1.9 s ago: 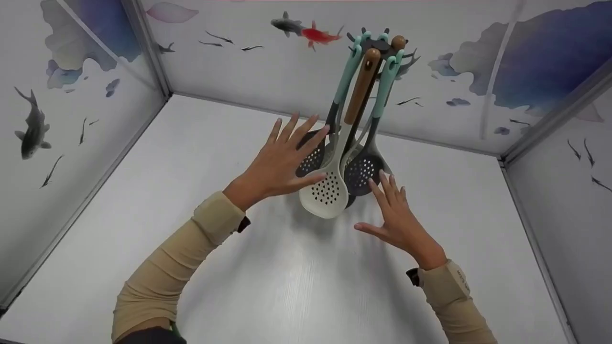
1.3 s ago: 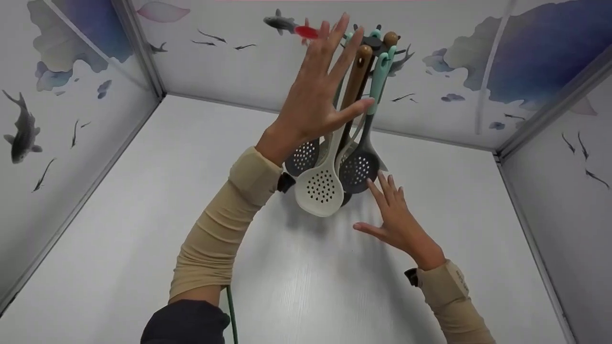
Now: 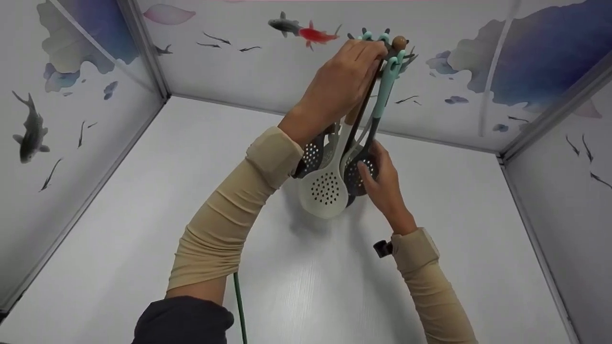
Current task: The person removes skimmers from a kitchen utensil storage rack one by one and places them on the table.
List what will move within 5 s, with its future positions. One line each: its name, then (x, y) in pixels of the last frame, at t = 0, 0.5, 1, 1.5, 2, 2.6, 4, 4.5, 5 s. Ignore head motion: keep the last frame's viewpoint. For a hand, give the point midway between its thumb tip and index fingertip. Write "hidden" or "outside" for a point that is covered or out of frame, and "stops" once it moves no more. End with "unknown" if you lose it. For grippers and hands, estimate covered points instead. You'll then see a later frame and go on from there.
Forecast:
black skimmer with teal handle: (370, 139) (376, 138) (381, 142) (382, 142) (388, 144) (402, 157) (390, 197) (388, 206) (381, 205)
right hand: (370, 152) (373, 154) (379, 160) (380, 163) (384, 167) (397, 179) (394, 200) (384, 215) (378, 211)

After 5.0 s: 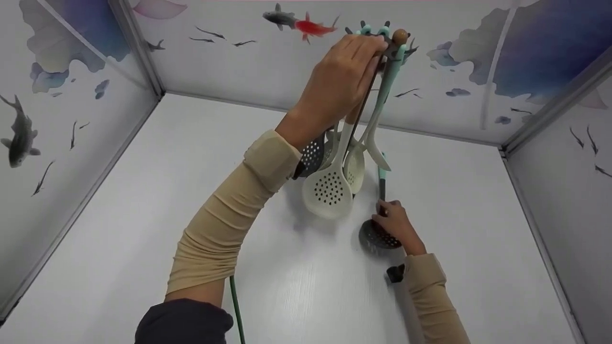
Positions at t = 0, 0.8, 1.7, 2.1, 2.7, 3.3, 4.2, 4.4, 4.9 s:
cream skimmer with teal handle: (367, 130) (367, 130) (368, 131) (371, 138) (377, 138) (383, 138) (404, 146) (409, 151) (423, 165)
right hand: (378, 208) (376, 186) (369, 150) (367, 159) (368, 163) (374, 163) (395, 172) (401, 177) (416, 186)

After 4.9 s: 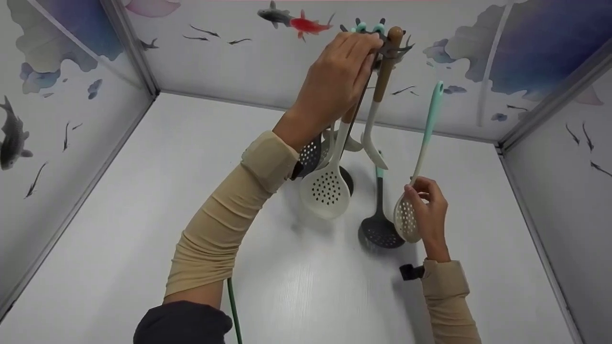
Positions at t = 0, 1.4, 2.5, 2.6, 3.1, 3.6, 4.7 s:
cream skimmer with teal handle: (420, 163) (427, 195) (414, 203) (415, 202) (415, 203) (420, 190) (420, 190)
right hand: (413, 185) (428, 205) (410, 217) (411, 211) (411, 203) (400, 185) (375, 135)

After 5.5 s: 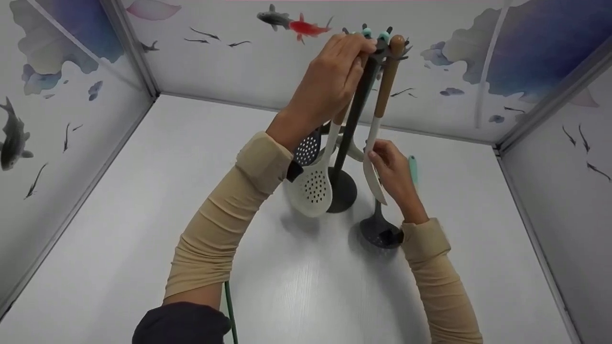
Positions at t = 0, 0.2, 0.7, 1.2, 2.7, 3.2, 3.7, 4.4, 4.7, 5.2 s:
white skimmer with wooden handle: (375, 126) (378, 127) (381, 128) (393, 129) (450, 176) (454, 188) (460, 195) (456, 207) (451, 211) (448, 211)
right hand: (373, 150) (376, 152) (378, 151) (390, 151) (451, 188) (457, 197) (462, 206) (461, 211) (455, 214) (451, 214)

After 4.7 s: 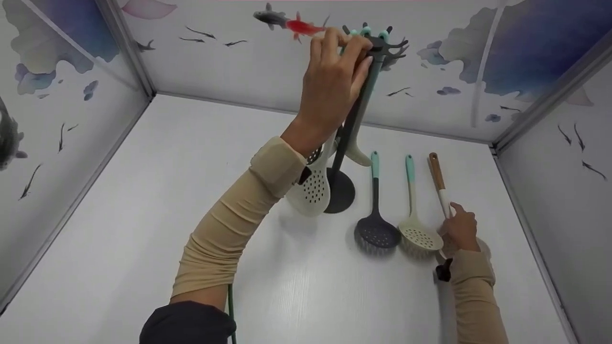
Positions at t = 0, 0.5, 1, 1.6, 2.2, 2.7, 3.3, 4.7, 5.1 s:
black utensil rack: (349, 124) (348, 125) (348, 124) (349, 125) (341, 127) (336, 128) stops
left hand: (374, 56) (371, 56) (371, 55) (366, 50) (344, 44) (338, 41) (338, 41) (346, 49) (346, 49)
right hand: (452, 213) (448, 213) (446, 215) (445, 219) (445, 221) (447, 215) (449, 209) (359, 158) (353, 156)

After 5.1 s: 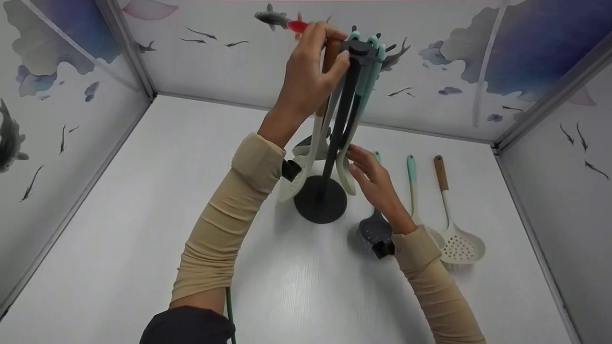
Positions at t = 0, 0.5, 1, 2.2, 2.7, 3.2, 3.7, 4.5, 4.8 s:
cream skimmer with teal handle: (354, 126) (355, 127) (362, 134) (450, 155) (481, 172) (502, 194) (498, 212) (485, 218) (484, 218)
left hand: (349, 51) (348, 53) (348, 53) (348, 53) (349, 53) (348, 53) (349, 53) (354, 56) (360, 58)
right hand: (355, 157) (351, 156) (357, 159) (448, 177) (483, 191) (502, 209) (495, 224) (482, 222) (481, 211)

